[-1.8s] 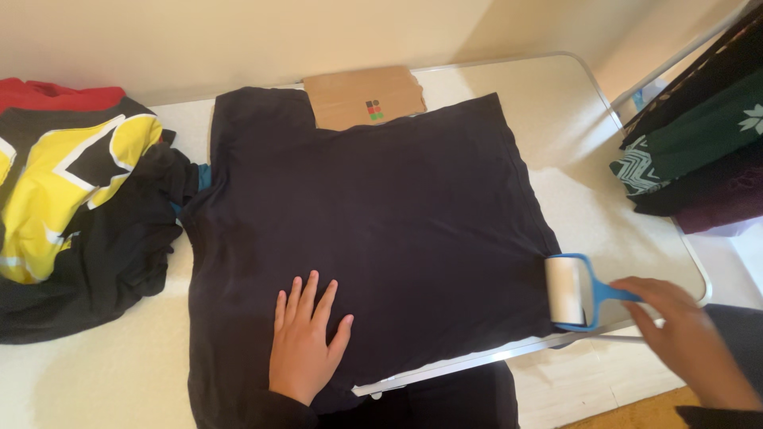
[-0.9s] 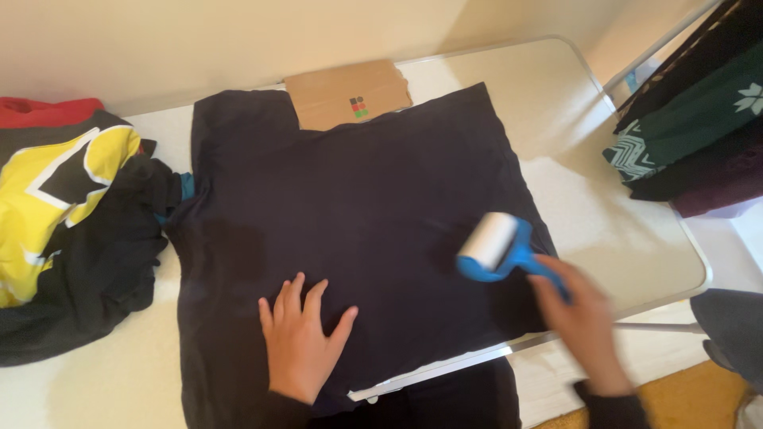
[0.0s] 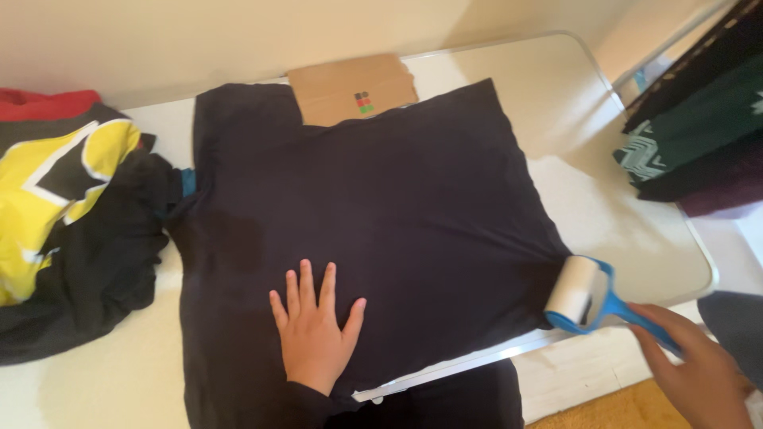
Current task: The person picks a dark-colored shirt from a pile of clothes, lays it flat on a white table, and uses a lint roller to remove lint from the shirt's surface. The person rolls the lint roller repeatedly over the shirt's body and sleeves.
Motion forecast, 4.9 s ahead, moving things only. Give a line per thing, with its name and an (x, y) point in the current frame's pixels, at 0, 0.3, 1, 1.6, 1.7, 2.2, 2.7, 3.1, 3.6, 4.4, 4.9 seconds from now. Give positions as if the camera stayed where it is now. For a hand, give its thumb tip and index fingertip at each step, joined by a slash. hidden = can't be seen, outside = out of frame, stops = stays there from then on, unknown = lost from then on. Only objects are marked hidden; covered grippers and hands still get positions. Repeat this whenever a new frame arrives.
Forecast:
blue lint roller with white roll: (593, 299) (584, 263) (416, 130) (416, 121) (415, 120) (425, 150) (438, 170) (458, 176) (471, 175) (460, 122) (479, 167)
left hand: (360, 302)/(327, 266) (361, 300)/(329, 265) (362, 302)/(332, 263) (365, 148)/(359, 123) (366, 149)/(359, 123) (366, 153)/(358, 122) (367, 155)/(357, 123) (380, 142)/(355, 117) (414, 145)/(413, 117) stops
right hand: (634, 332)/(636, 306) (624, 300)/(633, 278) (430, 166)/(433, 139) (426, 159)/(428, 132) (425, 160)/(427, 132) (440, 187)/(442, 161) (458, 208)/(458, 184) (476, 220)/(480, 195) (484, 218)/(490, 194) (469, 159)/(474, 133) (492, 209)/(497, 183)

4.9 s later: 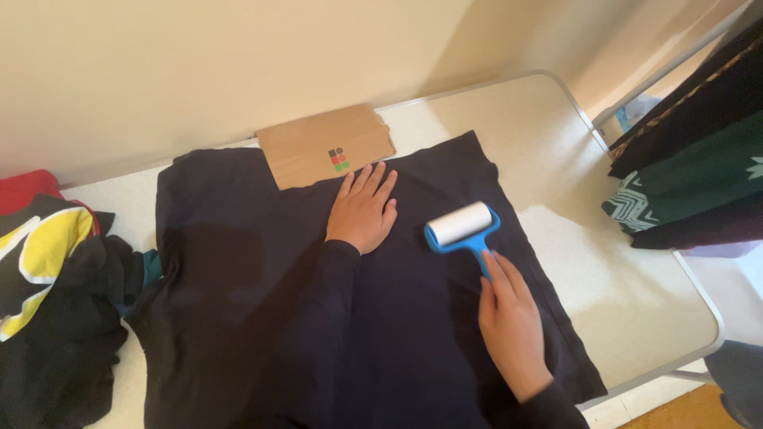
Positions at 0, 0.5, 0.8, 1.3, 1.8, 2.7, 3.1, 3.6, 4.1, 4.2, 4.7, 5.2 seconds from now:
blue lint roller with white roll: (466, 235) (502, 254) (415, 244) (373, 256) (379, 250) (306, 396) (323, 364) (308, 388) (264, 403) (262, 403) (252, 420) (280, 365)
left hand: (392, 202)/(393, 171) (354, 199)/(353, 183) (409, 295)/(427, 287) (380, 290)/(390, 295) (385, 276)/(377, 273) outside/(290, 412) (322, 407)/(310, 383) outside/(307, 409) outside/(270, 425) outside/(260, 427) outside (280, 409)/(291, 383)
right hand: (484, 281)/(487, 253) (502, 315)/(533, 285) (417, 314)/(450, 271) (454, 228)/(455, 206) (432, 184)/(444, 151) (436, 183)/(459, 145) (456, 279)/(477, 237) (465, 269)/(482, 231) (451, 283)/(473, 241) (444, 290)/(464, 247) (462, 308)/(485, 266) (484, 323)/(508, 285)

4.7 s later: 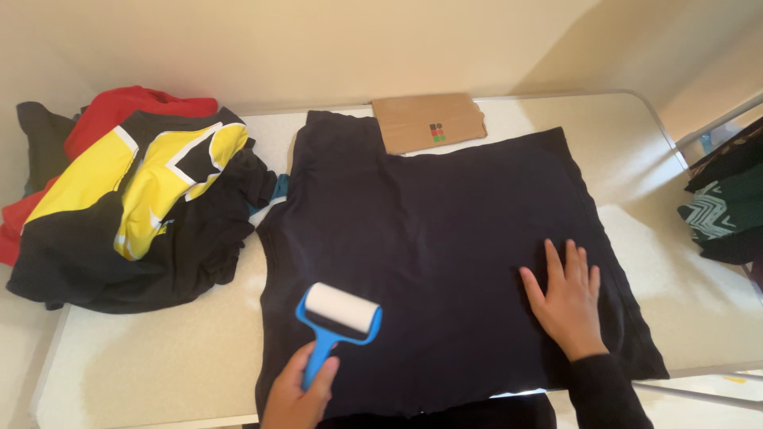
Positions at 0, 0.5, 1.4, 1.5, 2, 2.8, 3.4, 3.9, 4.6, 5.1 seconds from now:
blue lint roller with white roll: (334, 324) (368, 281) (387, 273) (394, 269) (478, 222) (425, 244) (354, 182) (335, 122) (351, 201) (306, 143)
left hand: (334, 362)/(330, 342) (366, 311)/(372, 300) (348, 316)/(333, 294) (341, 324)/(320, 296) (346, 329)/(317, 301) (328, 236)/(309, 213) (326, 236)/(294, 212) (323, 236)/(291, 211) (305, 231)/(293, 215) (305, 230)/(292, 211)
right hand: (524, 272)/(550, 243) (542, 290)/(569, 262) (402, 328)/(397, 309) (407, 320)/(402, 306) (466, 261)/(471, 255) (441, 277)/(452, 244) (361, 213)/(365, 184) (343, 149)/(352, 124) (368, 228)/(366, 204) (322, 164)/(318, 144)

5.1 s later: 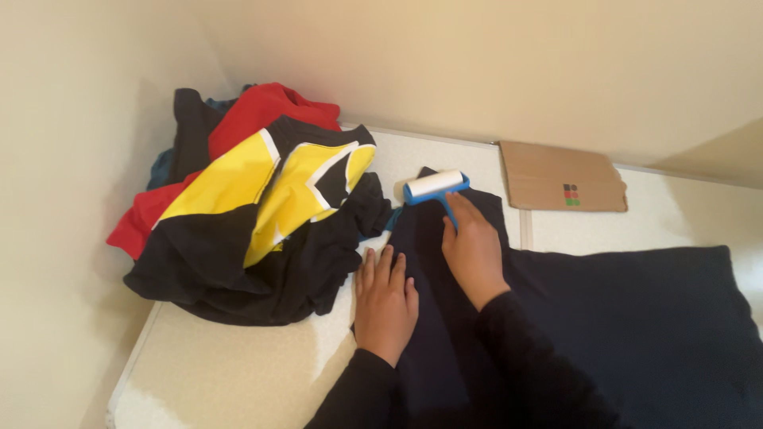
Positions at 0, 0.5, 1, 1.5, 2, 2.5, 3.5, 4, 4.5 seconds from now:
blue lint roller with white roll: (438, 191) (464, 158) (506, 306) (475, 249) (454, 192) (517, 189) (427, 172) (480, 201) (576, 336)
left hand: (409, 280)/(399, 255) (407, 281)/(397, 256) (407, 283)/(397, 258) (407, 283)/(397, 258) (410, 282)/(397, 256) (410, 281)/(396, 255) (407, 282)/(397, 253) (410, 284)/(401, 258) (477, 267)/(462, 230)
right hand: (448, 218)/(450, 195) (470, 195)/(482, 173) (523, 344)/(529, 316) (483, 283)/(489, 260) (465, 220)/(476, 199) (520, 236)/(536, 210) (437, 198)/(443, 177) (498, 235)/(508, 212) (591, 381)/(603, 359)

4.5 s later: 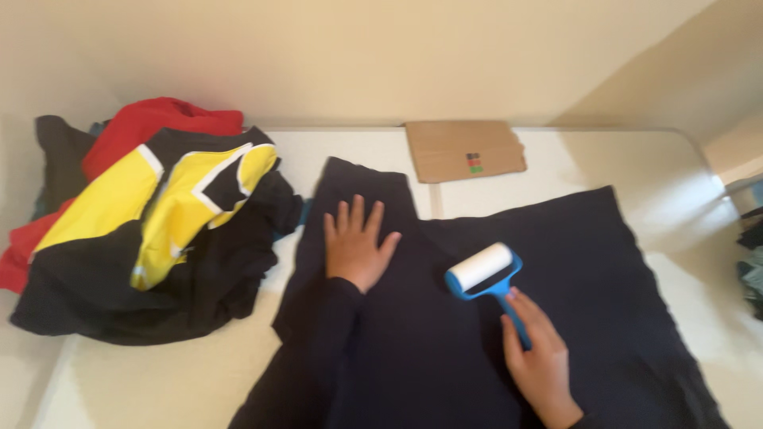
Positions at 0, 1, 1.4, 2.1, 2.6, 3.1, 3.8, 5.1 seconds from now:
blue lint roller with white roll: (489, 279) (498, 196) (564, 249) (536, 198) (598, 207) (558, 259) (529, 264) (461, 252)
left hand: (396, 234)/(378, 202) (392, 232)/(374, 196) (392, 237)/(388, 203) (439, 255)/(421, 220) (448, 254)/(433, 215) (427, 279)/(408, 240) (406, 306)/(390, 278) (450, 260)/(440, 267)
right hand: (507, 317)/(512, 294) (508, 235)/(509, 217) (571, 284)/(584, 263) (544, 228)/(555, 210) (590, 236)/(608, 223) (567, 295)/(582, 276) (522, 308)/(546, 287) (545, 271)/(565, 247)

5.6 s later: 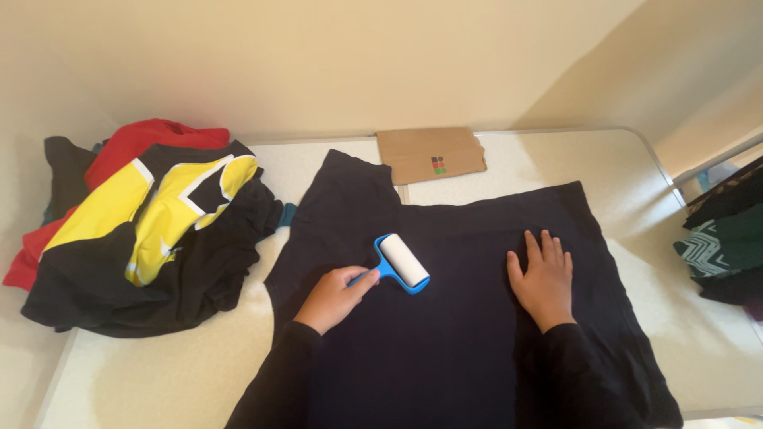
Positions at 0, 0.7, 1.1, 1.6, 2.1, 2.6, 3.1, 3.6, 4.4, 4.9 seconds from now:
blue lint roller with white roll: (395, 266) (362, 289) (303, 334) (321, 318) (295, 295) (281, 284) (304, 254) (315, 240) (310, 266) (410, 253)
left hand: (377, 275)/(377, 283) (341, 304)/(343, 303) (283, 351)/(283, 354) (291, 340)/(300, 341) (287, 326)/(300, 319) (274, 317)/(287, 311) (302, 280)/(303, 278) (301, 256)/(303, 260) (307, 312)/(319, 292) (383, 307)/(390, 294)
right hand: (511, 254)/(531, 231) (466, 233)/(483, 205) (466, 233)/(484, 205) (446, 233)/(464, 200) (392, 252)/(396, 224) (379, 241)/(385, 214) (369, 222)/(381, 189) (370, 220)/(381, 188) (373, 247)/(374, 221) (420, 293)/(421, 266)

